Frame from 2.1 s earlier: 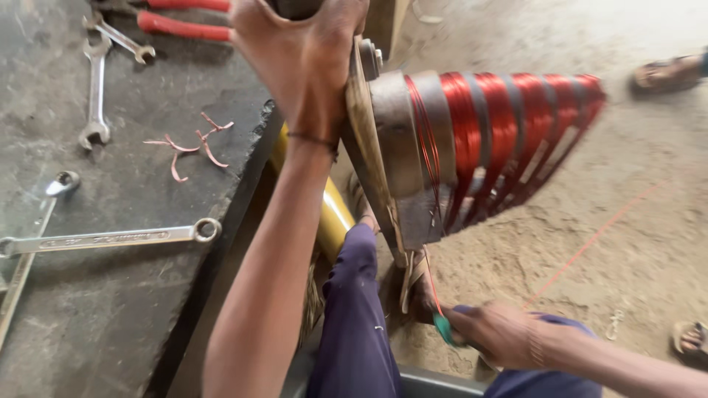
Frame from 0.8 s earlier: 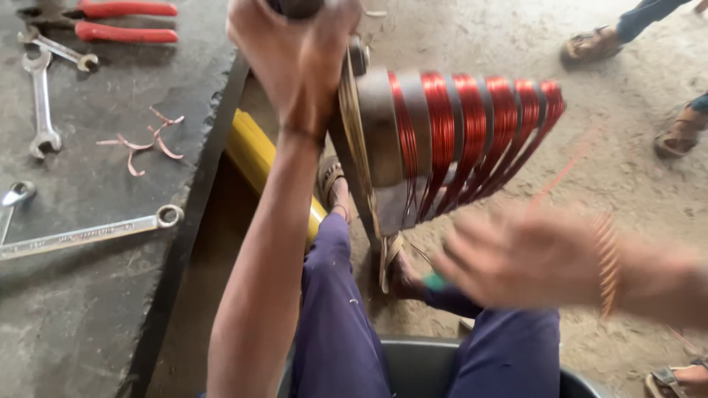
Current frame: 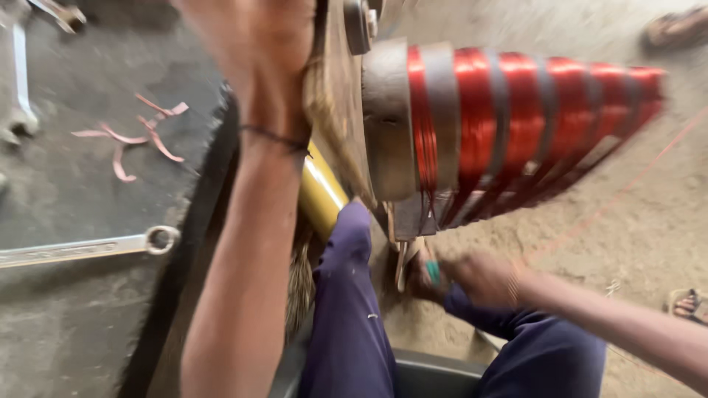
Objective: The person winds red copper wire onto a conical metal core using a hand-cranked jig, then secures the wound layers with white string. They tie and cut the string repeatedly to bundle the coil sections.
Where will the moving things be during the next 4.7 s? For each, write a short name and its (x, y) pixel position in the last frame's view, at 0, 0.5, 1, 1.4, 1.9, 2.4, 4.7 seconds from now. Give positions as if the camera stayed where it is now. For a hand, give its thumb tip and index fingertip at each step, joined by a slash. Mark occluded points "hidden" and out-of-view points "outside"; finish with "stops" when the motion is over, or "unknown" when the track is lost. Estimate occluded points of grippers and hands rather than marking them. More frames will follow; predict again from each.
metal winding jig with stepped cones and red coils: (462, 202) (452, 199) (430, 150) (470, 176) (400, 155) hidden (475, 195)
small green cloth scrap: (433, 272) (449, 63) hidden hidden hidden (473, 354) (451, 63)
red copper wire strand: (575, 230) (454, 101) hidden hidden hidden (611, 239) (449, 90)
right hand: (466, 287)/(445, 275) (503, 71)/(483, 47) (444, 261)/(430, 245) (567, 155)/(540, 131) (435, 206)/(427, 198) (503, 323)/(495, 302) (482, 48)/(463, 32)

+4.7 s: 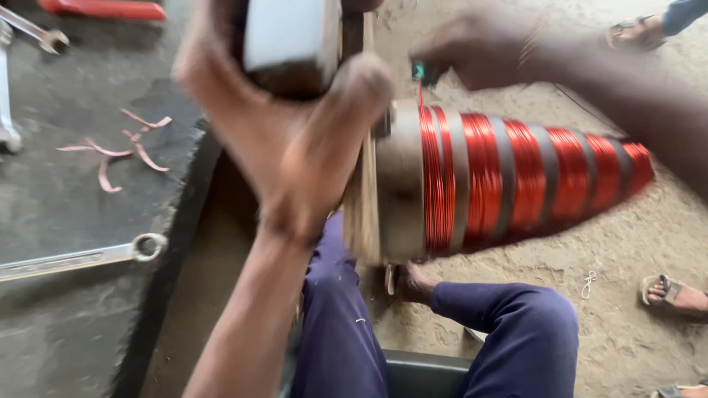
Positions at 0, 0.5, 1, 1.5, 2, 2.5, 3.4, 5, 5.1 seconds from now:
metal winding jig with stepped cones and red coils: (442, 188) (434, 194) (425, 200) (414, 144) (437, 203) hidden hidden hidden (408, 138)
small green cloth scrap: (421, 72) (436, 302) (446, 314) (458, 329) (453, 329) (446, 330) (436, 307) hidden (410, 241)
red copper wire strand: (421, 97) (474, 146) (527, 194) (583, 245) hidden hidden (604, 228) hidden hidden
right hand: (448, 57)/(430, 43) (462, 306)/(445, 295) (433, 101)/(420, 92) (486, 317)/(472, 301) (416, 158)/(410, 149) (467, 315)/(452, 277) (470, 296)/(455, 287) (420, 223)/(411, 222) (428, 249)/(419, 248)

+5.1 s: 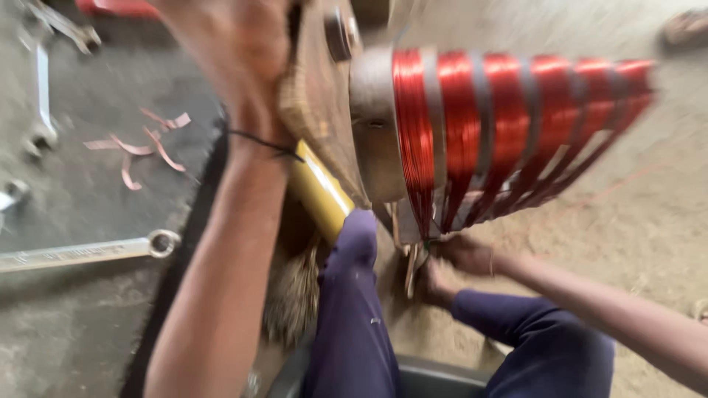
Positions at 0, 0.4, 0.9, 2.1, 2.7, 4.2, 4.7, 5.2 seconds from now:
metal winding jig with stepped cones and red coils: (426, 144) (475, 229) (439, 284) (371, 296) (356, 270) (458, 388) outside outside
small green cloth scrap: (431, 244) (473, 102) hidden (461, 238) hidden hidden outside outside
red copper wire strand: hidden hidden (678, 302) (664, 333) outside outside stops
left hand: outside (392, 81)/outside unknown
right hand: (449, 254)/(440, 253) (491, 156)/(456, 129) (446, 264)/(432, 246) (460, 246)/(442, 228) (443, 282)/(427, 271) outside/(559, 370) outside outside

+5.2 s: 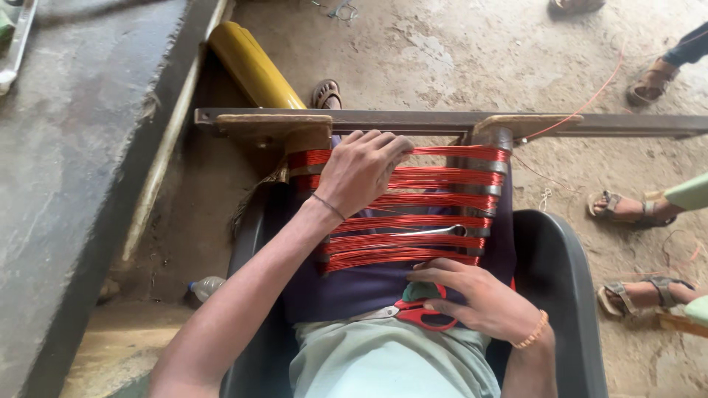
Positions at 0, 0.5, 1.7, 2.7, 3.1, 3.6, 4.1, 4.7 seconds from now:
metal winding jig with stepped cones and red coils: (404, 182) (402, 181) (409, 176) (332, 137) (339, 162) (416, 179) (410, 189) (403, 184)
white string: hidden hidden hidden (472, 352) (568, 350) (516, 328) (473, 277) (551, 300)
left hand: (399, 158)/(404, 150) (400, 159)/(405, 151) (388, 153)/(383, 147) (286, 109)/(285, 107) (305, 135)/(307, 129) (399, 156)/(406, 144) (427, 159)/(422, 147) (433, 176)/(434, 144)
right hand: (430, 303)/(414, 275) (595, 338)/(560, 303) (696, 234)/(682, 208) (521, 328)/(484, 318) outside/(680, 388) outside/(541, 369) (525, 296)/(519, 274) (459, 287)/(460, 278)

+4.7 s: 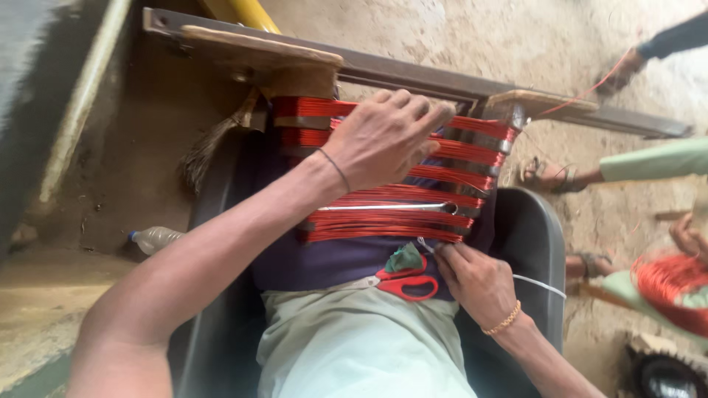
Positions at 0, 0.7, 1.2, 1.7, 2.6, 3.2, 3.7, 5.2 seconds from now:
white string: (525, 280) (432, 137) (486, 152) (580, 248) (491, 151) (551, 231) (504, 210) (501, 194)
left hand: (433, 144)/(441, 107) (435, 155)/(452, 103) (437, 146)/(428, 128) (434, 107)/(423, 56) (431, 133)/(433, 119) (424, 123)/(431, 110) (412, 118)/(424, 102) (395, 124)/(423, 112)
right hand: (437, 260)/(439, 252) (442, 142)/(440, 136) (541, 165)/(544, 156) (631, 205)/(633, 203) (558, 180)/(558, 178) (442, 137)/(454, 111) (446, 101)/(446, 95) (434, 114)/(419, 113)

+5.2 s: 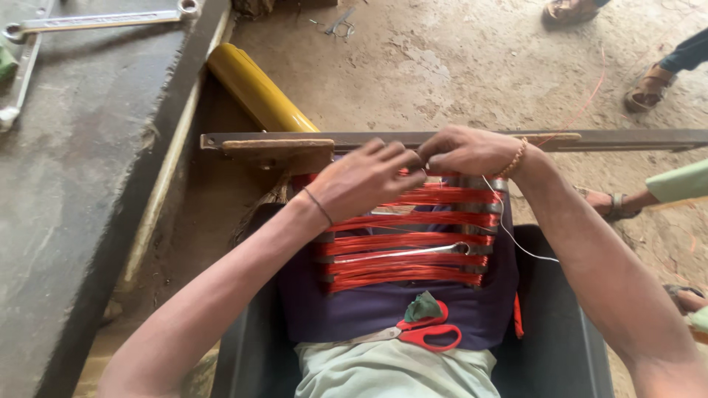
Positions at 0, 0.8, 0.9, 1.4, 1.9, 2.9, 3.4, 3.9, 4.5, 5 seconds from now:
white string: (509, 232) (458, 138) (450, 134) (349, 275) (377, 299) (357, 265) (381, 284) (383, 287) (383, 282) (381, 281)
left hand: (396, 182)/(418, 169) (423, 183)/(442, 175) (427, 184)/(445, 178) (413, 166)/(410, 160) (420, 161)/(418, 151) (388, 173)/(396, 152) (412, 154)/(413, 132) (414, 154)/(407, 147) (413, 166)/(410, 155) (408, 164)/(404, 156)
right hand: (432, 168)/(421, 168) (462, 123)/(443, 112) (465, 98)/(440, 88) (363, 357)/(332, 341) (426, 171)/(425, 159) (395, 158)/(397, 149) (417, 161)/(414, 132) (441, 184)/(443, 173) (425, 150)/(428, 144) (417, 157)/(422, 142)

